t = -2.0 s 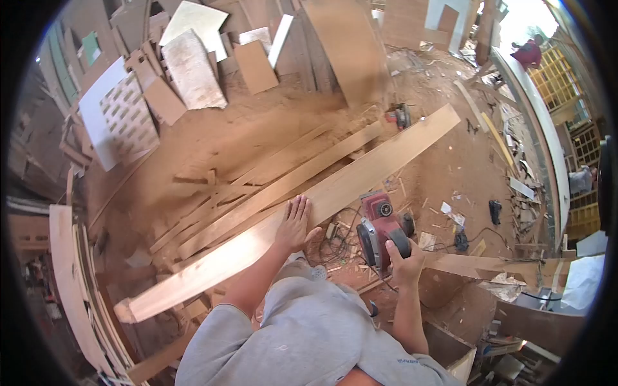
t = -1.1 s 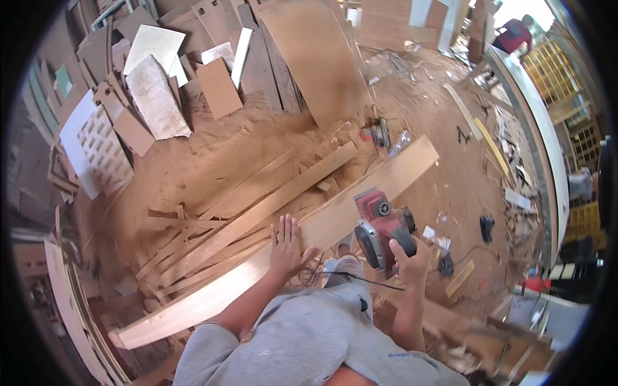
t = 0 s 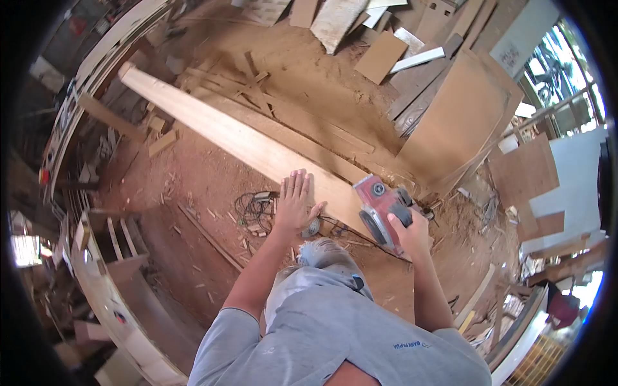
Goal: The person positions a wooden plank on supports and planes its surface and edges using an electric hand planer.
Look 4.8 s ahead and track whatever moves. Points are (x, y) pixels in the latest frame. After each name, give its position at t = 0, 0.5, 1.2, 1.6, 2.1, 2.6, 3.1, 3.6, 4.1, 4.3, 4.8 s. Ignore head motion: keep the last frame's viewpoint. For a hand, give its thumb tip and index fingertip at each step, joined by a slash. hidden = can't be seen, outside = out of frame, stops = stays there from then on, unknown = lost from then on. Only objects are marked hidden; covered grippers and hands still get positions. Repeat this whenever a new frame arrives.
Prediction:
red electric hand planer: (385, 210) (379, 212) (456, 277) (460, 275) (457, 283) (455, 279) (439, 269) (428, 263) (412, 254) (404, 250) (385, 240)
black power cord: (333, 224) (333, 224) (333, 224) (333, 224) (333, 224) (333, 224) (373, 261) (375, 262) (393, 263) (410, 255) (371, 276)
left hand: (323, 204)/(306, 174) (340, 265)/(329, 249) (459, 264)/(452, 266) (408, 253)/(398, 236) (453, 271)/(447, 271) (438, 271)/(435, 269) (394, 277)/(391, 279) (397, 276)/(392, 276) (408, 272)/(400, 263) (425, 271)/(419, 258) (358, 299)/(357, 298)
right hand: (391, 215)/(397, 214) (385, 209)/(386, 207) (464, 286)/(464, 273) (468, 285)/(469, 274) (458, 294)/(460, 282) (459, 289)/(462, 277) (448, 280)/(451, 272) (436, 274)/(439, 264) (418, 263)/(423, 253) (409, 257)/(415, 247) (389, 244)/(393, 230)

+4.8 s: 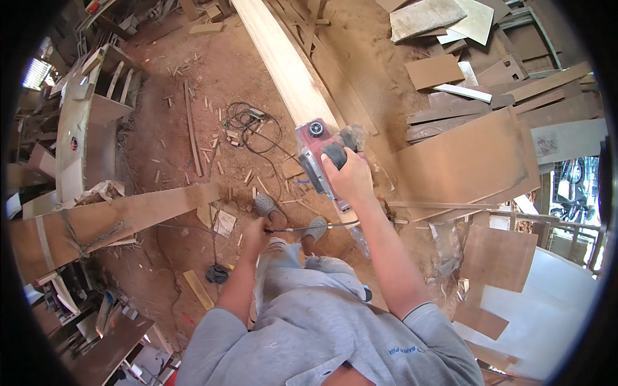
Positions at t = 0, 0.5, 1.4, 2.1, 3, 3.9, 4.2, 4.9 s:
red electric hand planer: (324, 154) (309, 123) (285, 75) (270, 30) outside outside outside outside
black power cord: (299, 229) (237, 183) (209, 111) (207, 40) (190, 6) outside outside outside
left hand: (270, 229)/(269, 226) (180, 155)/(181, 153) (181, 60)/(177, 57) (204, 4)/(201, 8) outside outside outside outside
right hand: (324, 157)/(339, 156) (305, 122)/(322, 123) (284, 74)/(301, 76) (264, 34)/(280, 37) outside outside outside outside

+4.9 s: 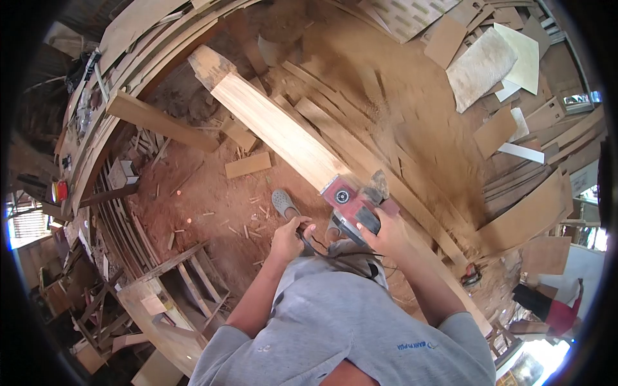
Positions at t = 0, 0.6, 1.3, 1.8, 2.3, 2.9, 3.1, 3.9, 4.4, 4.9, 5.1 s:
red electric hand planer: (354, 207) (288, 149) (235, 106) (215, 90) (201, 83) (193, 82) (189, 75) (481, 293) (434, 380) (442, 385) (458, 377)
black power cord: (323, 255) (272, 209) (249, 197) (242, 196) (241, 198) (247, 195) (251, 197) (374, 281) (379, 327) (400, 345) (424, 348)
left hand: (313, 227)/(308, 220) (275, 190)/(272, 184) (248, 178)/(249, 174) (240, 177)/(240, 170) (235, 176)/(235, 171) (233, 188)/(233, 184) (228, 203)/(226, 195) (336, 231)/(342, 221) (396, 276)/(414, 252) (423, 309)/(439, 289) (445, 319)/(460, 301)
right hand: (359, 227)/(372, 215) (290, 163)/(311, 150) (234, 112)/(252, 110) (212, 92)/(230, 90) (198, 82)/(214, 80) (187, 77)/(203, 73) (191, 77)/(205, 73) (486, 313)/(476, 311) outside outside outside/(451, 384)

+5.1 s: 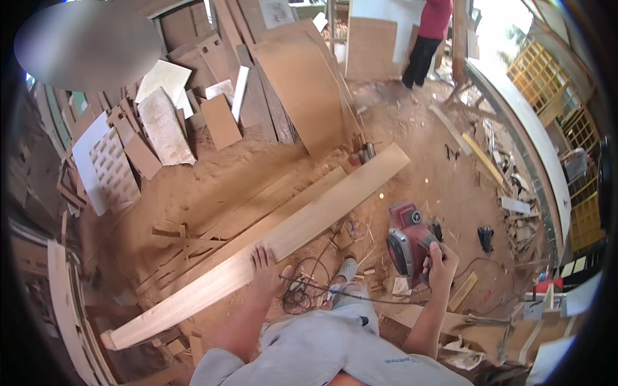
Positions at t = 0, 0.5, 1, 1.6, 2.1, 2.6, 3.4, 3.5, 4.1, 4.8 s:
red electric hand planer: (411, 241) (446, 184) (428, 154) (416, 135) (402, 139) (391, 148) (350, 176) (345, 180) (312, 203) (247, 241)
black power cord: (338, 292) (383, 226) (399, 184) (417, 151) (409, 156) (394, 165) (338, 210) (335, 215) (321, 231) (240, 263)
left hand: (290, 265)/(266, 245) (324, 230)/(300, 210) (345, 208)/(321, 192) (381, 188)/(353, 187) (376, 197)/(347, 202) (362, 205)/(331, 208) (317, 234)/(290, 227) (313, 236)/(288, 228) (291, 247)/(269, 240) (230, 274)/(208, 271)
right hand: (435, 239)/(428, 251) (462, 176)/(457, 191) (440, 146)/(441, 157) (427, 131)/(426, 131) (413, 132)/(412, 131) (402, 140)/(403, 137) (362, 166)/(363, 163) (356, 170)/(358, 167) (316, 193)/(320, 189) (254, 236)/(262, 229)

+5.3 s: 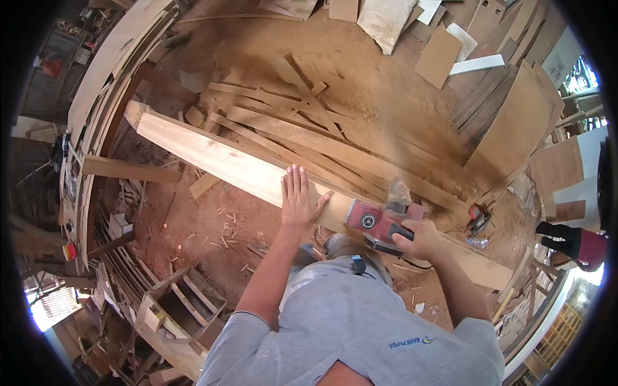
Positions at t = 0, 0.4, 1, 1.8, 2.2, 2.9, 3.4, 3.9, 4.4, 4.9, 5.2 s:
red electric hand planer: (380, 225) (328, 203) (246, 169) (177, 135) (155, 122) (132, 115) (124, 112) (119, 110) (148, 117) (219, 255) (276, 322)
right hand: (395, 238)/(403, 235) (337, 214)/(349, 214) (252, 176)/(266, 178) (175, 138)/(190, 141) (152, 126)/(164, 128) (129, 116)/(139, 118) (122, 112)/(131, 114) (115, 109)/(126, 112) (140, 128)/(155, 124) (206, 271)/(221, 273) (262, 334)/(272, 331)

